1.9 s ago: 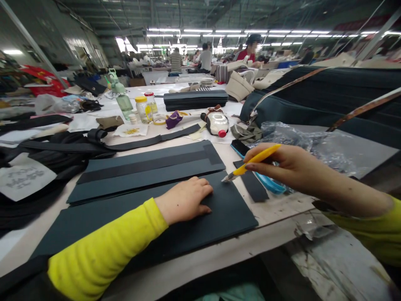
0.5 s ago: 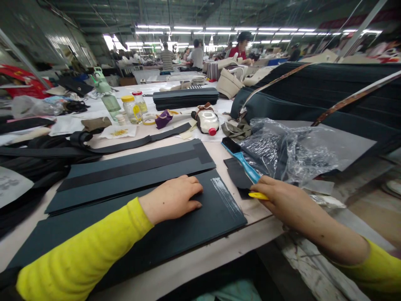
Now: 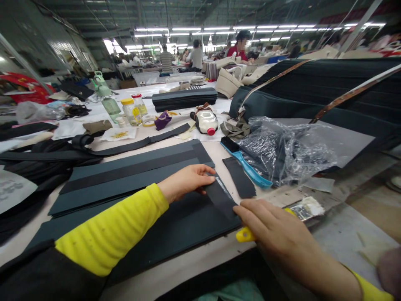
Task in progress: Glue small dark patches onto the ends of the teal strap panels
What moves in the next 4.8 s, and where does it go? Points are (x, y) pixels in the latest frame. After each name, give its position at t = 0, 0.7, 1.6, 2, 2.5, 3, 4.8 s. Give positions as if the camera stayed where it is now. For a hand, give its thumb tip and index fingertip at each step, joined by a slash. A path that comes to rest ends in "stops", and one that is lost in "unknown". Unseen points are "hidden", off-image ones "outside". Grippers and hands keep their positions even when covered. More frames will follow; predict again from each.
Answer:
yellow-handled glue brush: (283, 218) (283, 218) (279, 217) (281, 221) (166, 230) (6, 243) hidden
small dark patch: (221, 198) (223, 196) (223, 198) (224, 194) (226, 191) stops
left hand: (216, 178)/(218, 176) (219, 178)/(224, 170) (219, 178)/(222, 175) (228, 213)/(218, 190) (83, 247)/(94, 219) outside (92, 177)/(101, 167)
right hand: (256, 221)/(237, 211) (254, 217)/(237, 212) (239, 214)/(235, 216) (242, 216)/(233, 218) unknown

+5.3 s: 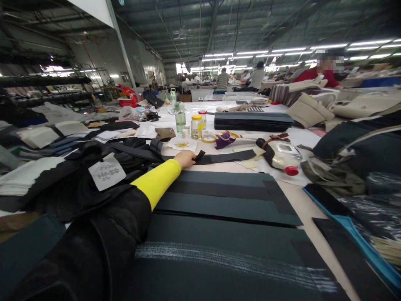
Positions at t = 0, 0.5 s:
long black webbing strip: (199, 156) (229, 169)
left hand: (197, 163)/(195, 160) (245, 176)/(246, 178)

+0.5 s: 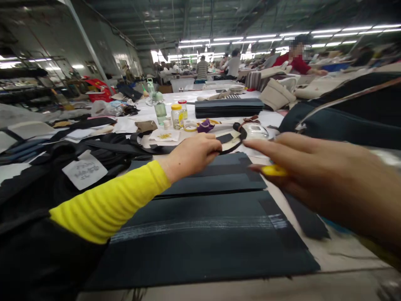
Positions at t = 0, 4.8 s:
long black webbing strip: (204, 149) (195, 234)
left hand: (217, 153)/(219, 155) (77, 264)/(90, 249)

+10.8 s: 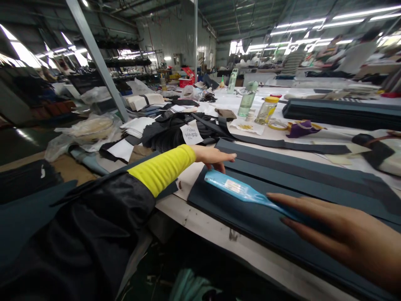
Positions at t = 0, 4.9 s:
left hand: (237, 156)/(234, 162) (208, 182)/(213, 167)

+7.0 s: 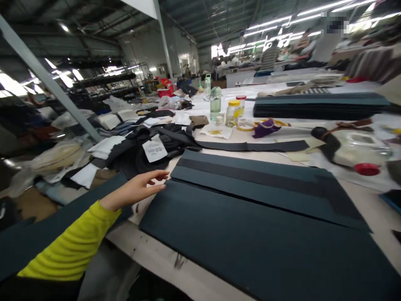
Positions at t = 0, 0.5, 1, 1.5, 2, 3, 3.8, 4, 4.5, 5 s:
yellow-handled glue brush: hidden (268, 156) hidden hidden hidden outside hidden hidden hidden hidden
left hand: (167, 185)/(170, 174) (156, 210)/(162, 184) (269, 255)/(284, 238) outside/(357, 284) stops

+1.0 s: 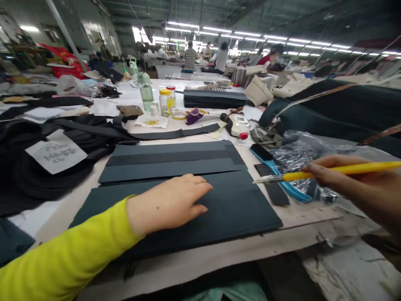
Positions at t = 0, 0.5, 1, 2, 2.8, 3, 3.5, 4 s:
yellow-handled glue brush: (320, 172) (310, 189) (313, 200) (316, 215) (394, 231) outside (331, 226) (324, 221)
small dark patch: (273, 185) (273, 185) (273, 185) (274, 185) (310, 202) (313, 200) (269, 196) (266, 191)
left hand: (205, 210)/(212, 193) (243, 214)/(246, 200) (243, 213)/(247, 200) (243, 213)/(247, 200) (308, 183)/(311, 178) (307, 181)/(305, 173) (252, 178)/(256, 172) (249, 175)/(253, 168)
right hand: (310, 165)/(306, 168) (296, 187)/(291, 191) unknown

